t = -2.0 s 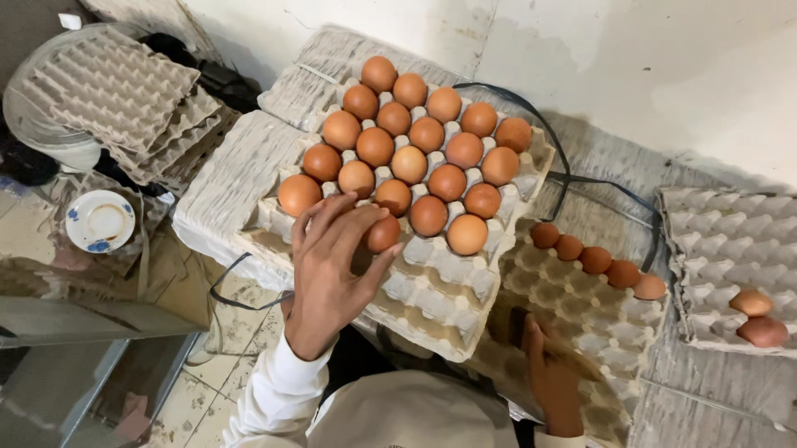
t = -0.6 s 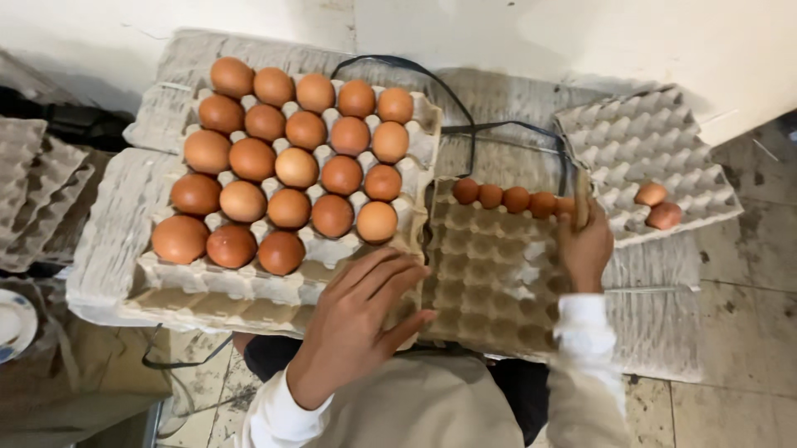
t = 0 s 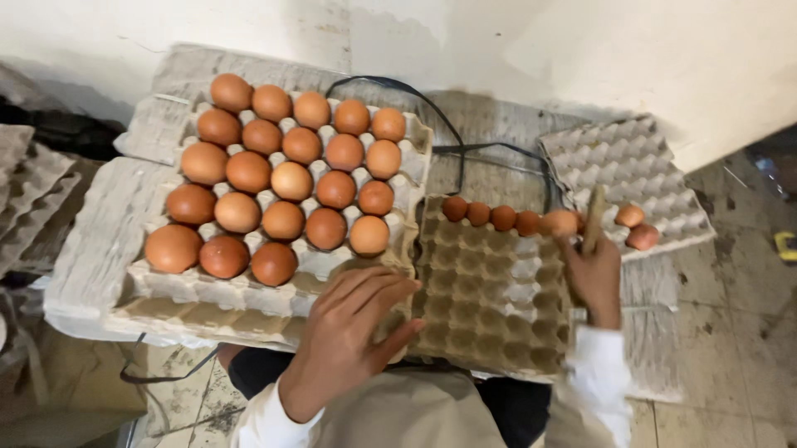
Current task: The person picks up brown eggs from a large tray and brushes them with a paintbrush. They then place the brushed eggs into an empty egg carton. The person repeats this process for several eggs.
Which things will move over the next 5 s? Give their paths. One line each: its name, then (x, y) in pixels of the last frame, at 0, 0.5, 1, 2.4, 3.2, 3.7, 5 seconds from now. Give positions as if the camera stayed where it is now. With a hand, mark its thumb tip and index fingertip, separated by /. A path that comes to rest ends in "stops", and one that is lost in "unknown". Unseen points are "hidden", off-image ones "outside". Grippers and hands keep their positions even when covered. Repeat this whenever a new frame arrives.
wooden-handled paintbrush: (594, 221) (521, 315) (539, 347) (536, 364) (461, 355) (454, 350) (572, 215)
light brown egg: (560, 224) (393, 303) (388, 292) (405, 317) (127, 311) (155, 295) (154, 295)
left hand: (423, 320)/(419, 286) (423, 329)/(404, 265) (366, 292)/(401, 256) (418, 353)/(408, 291) (159, 318)/(80, 311) (182, 301)/(134, 266) (454, 336)/(442, 293)
right hand: (560, 232)/(574, 214) (498, 311)/(468, 252) (524, 331)/(521, 330) (535, 396)/(509, 372) (438, 345)/(424, 345) (436, 338)/(422, 343) (554, 231)/(552, 210)

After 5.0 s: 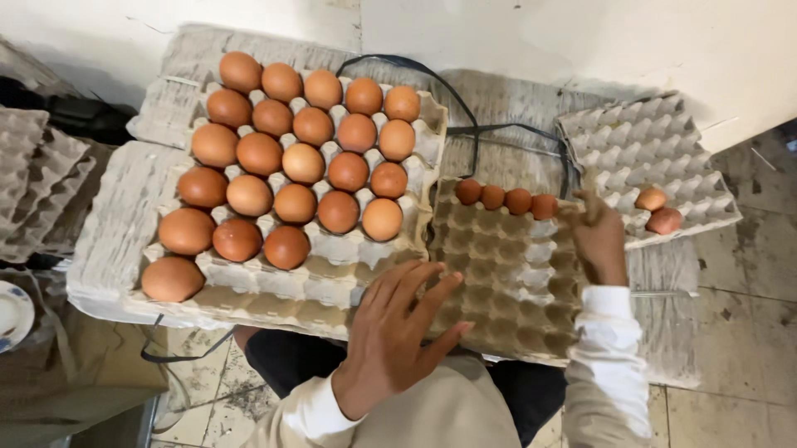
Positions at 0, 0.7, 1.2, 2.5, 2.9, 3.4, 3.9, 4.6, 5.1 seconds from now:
wooden-handled paintbrush: (590, 199) (585, 194) (563, 302) (510, 385) (519, 353) (540, 341) (549, 345) (569, 339) (515, 371)
brown egg: (544, 207) (557, 201) (477, 302) (414, 268) (408, 256) (411, 263) (412, 262) (416, 278) (421, 284)
left hand: (468, 323)/(456, 280) (467, 316)/(456, 277) (491, 328)/(496, 263) (405, 267)/(419, 227) (397, 256)/(402, 231) (394, 261)/(399, 236) (395, 262)/(397, 235) (444, 304)/(417, 245) (414, 308)/(428, 258)
right hand: (571, 215)/(569, 194) (552, 209)/(563, 199) (494, 317)/(496, 262) (502, 428)/(482, 394) (508, 392)/(509, 374) (544, 369)/(524, 365) (553, 365)/(530, 360) (592, 368)/(547, 351) outside/(497, 414)

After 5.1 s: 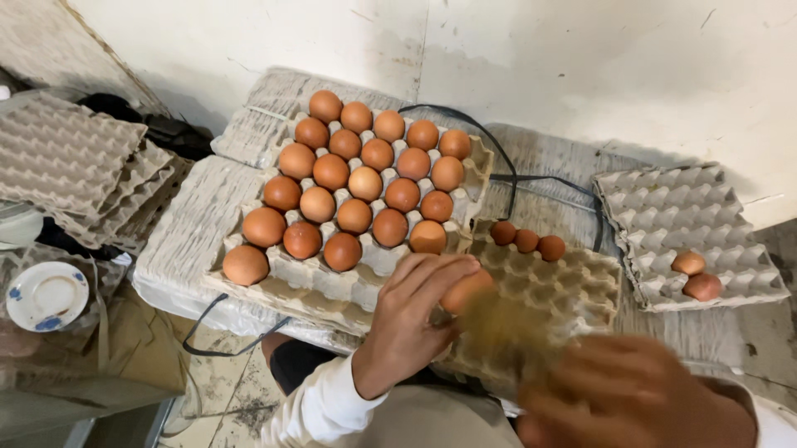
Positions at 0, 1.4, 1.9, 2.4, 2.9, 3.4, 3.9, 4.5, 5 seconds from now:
wooden-handled paintbrush: (548, 373) (559, 374) (531, 374) (536, 370) (656, 297) (560, 234) (581, 296) (605, 362) (584, 368)
brown egg: (466, 290) (397, 259) (380, 264) (384, 265) (376, 263) stops
glossy orange-brown egg: (550, 248) (550, 248) (550, 248) (550, 248) (550, 248) (550, 246) (533, 276) (458, 284) (463, 295)
left hand: (454, 315)/(476, 266) (420, 281)/(385, 222) (406, 278)/(379, 240) (406, 276)/(391, 241) (499, 346)/(499, 306) (498, 342)/(496, 310) (530, 338)/(527, 278) (441, 267)/(470, 256) (449, 281)/(474, 266)
right hand: (515, 439)/(528, 413) (516, 359)/(493, 361) (503, 359)/(483, 359) (504, 359)/(483, 361) (652, 256)/(635, 242) (545, 257)/(560, 245) (532, 305)/(539, 261) (625, 386)/(580, 339) (610, 390)/(577, 384)

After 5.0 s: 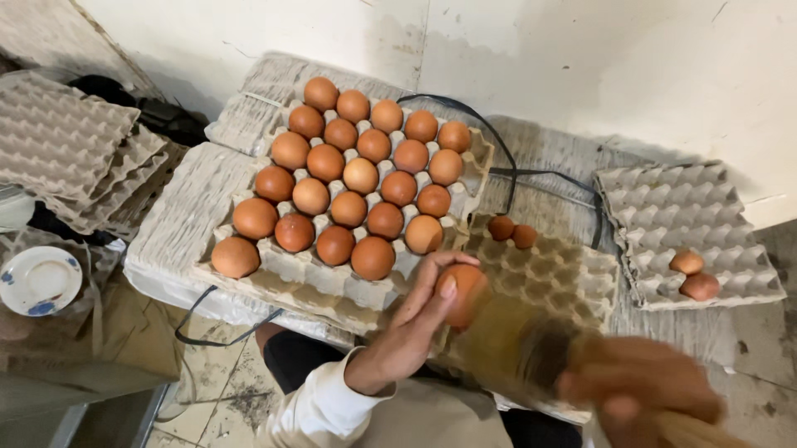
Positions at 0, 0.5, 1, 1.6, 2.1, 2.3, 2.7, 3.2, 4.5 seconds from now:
wooden-handled paintbrush: (585, 373) (574, 383) (600, 386) (583, 397) (600, 351) (594, 358) (607, 362) (597, 370) (550, 399)
glossy orange-brown egg: (462, 295) (455, 298) (458, 311) (459, 301) (454, 291) (452, 286) (461, 292) (457, 285) (445, 275)
left hand: (448, 282)/(474, 265) (471, 329)/(461, 270) (473, 345)/(475, 286) (456, 306)/(480, 263) (435, 283)/(462, 262) (430, 279)/(459, 254) (441, 289)/(461, 263) (422, 269)/(471, 268) (411, 268)/(444, 257)
right hand: (612, 398)/(578, 389) (548, 445)/(557, 405) (584, 424)/(578, 420) (565, 404)/(561, 416) (616, 360)/(584, 357) (613, 350)/(584, 357) (653, 383)/(602, 376) (631, 383)/(589, 386) (559, 413)/(532, 375)

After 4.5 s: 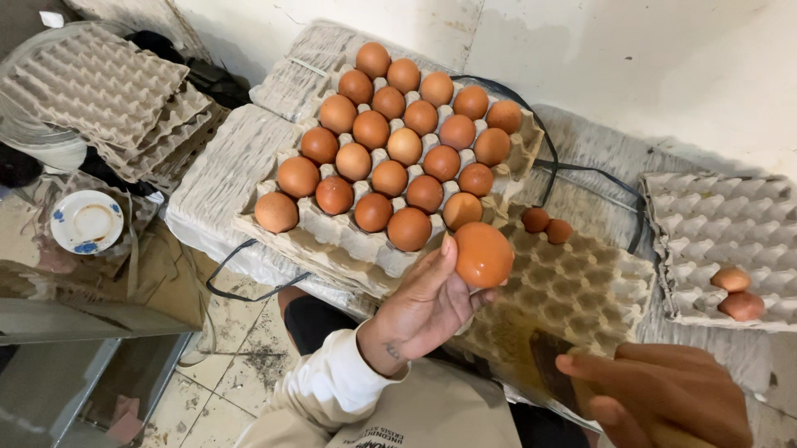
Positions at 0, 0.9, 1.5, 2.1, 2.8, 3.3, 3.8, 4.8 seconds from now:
wooden-handled paintbrush: (585, 383) (629, 374) (636, 383) (639, 345) (623, 361) (681, 342) (654, 400) (695, 401)
glossy orange-brown egg: (481, 254) (524, 266) (524, 270) (519, 273) (533, 288) (589, 301) (620, 430) (577, 354)
left hand: (449, 241)/(482, 236) (495, 286)/(519, 220) (486, 286)/(530, 224) (513, 310)/(509, 232) (519, 304)/(519, 249) (580, 340)/(580, 256) (585, 428)/(612, 395) (559, 369)/(574, 327)
right hand: (596, 397)/(568, 358) (551, 310)/(566, 260) (538, 316)/(577, 269) (547, 309)/(563, 261) (529, 305)/(567, 256) (589, 327)/(607, 279) (640, 406)/(651, 410) (777, 417)/(698, 338)

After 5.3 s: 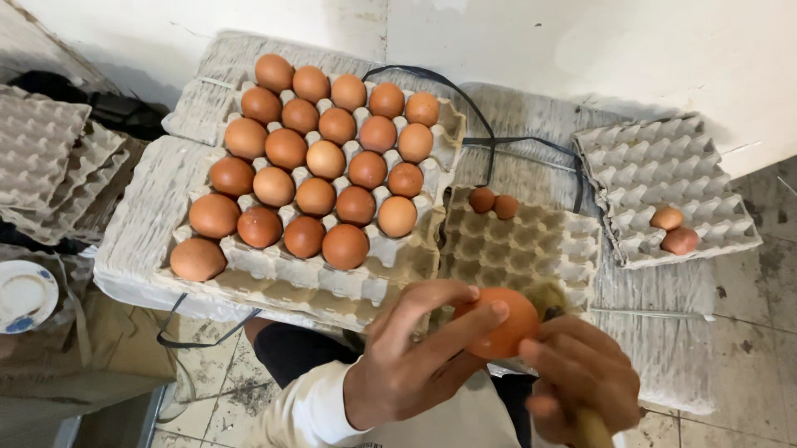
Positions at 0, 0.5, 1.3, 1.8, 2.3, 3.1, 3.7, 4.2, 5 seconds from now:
wooden-handled paintbrush: (573, 373) (643, 377) (619, 351) hidden hidden (539, 316) (521, 329) (510, 329) (599, 279)
glossy orange-brown egg: (501, 322) (477, 288) (444, 303) (414, 308) (258, 277) (260, 261) (278, 270) (233, 273) (240, 271)
left hand: (483, 332)/(495, 307) (465, 303)/(478, 275) (447, 341)/(433, 278) (413, 348)/(406, 277) (296, 296)/(238, 258) (291, 275)/(240, 235) (309, 283)/(256, 241) (264, 278)/(213, 253) (263, 272)/(226, 250)
right hand: (545, 406)/(532, 345) (650, 424)/(645, 425) (622, 397)/(639, 411) unknown

